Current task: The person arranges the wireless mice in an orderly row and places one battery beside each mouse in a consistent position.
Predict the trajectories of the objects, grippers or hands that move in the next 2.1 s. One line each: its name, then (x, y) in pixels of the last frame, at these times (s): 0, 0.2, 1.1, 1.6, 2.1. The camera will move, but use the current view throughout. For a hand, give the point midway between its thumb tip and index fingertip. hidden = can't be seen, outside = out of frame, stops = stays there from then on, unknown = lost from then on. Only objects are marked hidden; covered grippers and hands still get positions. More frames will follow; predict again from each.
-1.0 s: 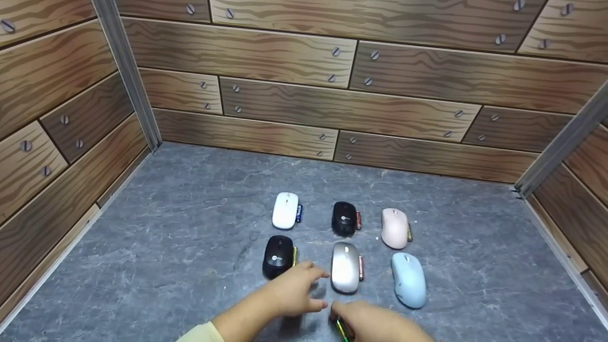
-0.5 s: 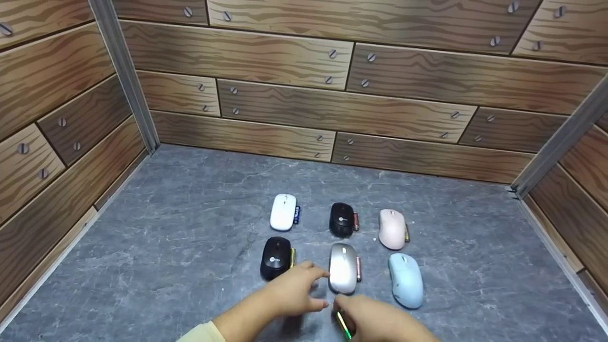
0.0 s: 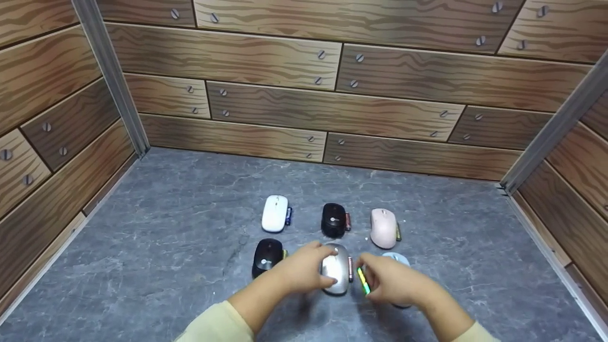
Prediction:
green and yellow battery: (363, 280) (379, 268) (417, 269) (415, 277) hidden
left hand: (345, 268) (356, 260) (388, 270) (388, 274) unknown
right hand: (371, 284) (385, 272) (422, 273) (419, 281) unknown

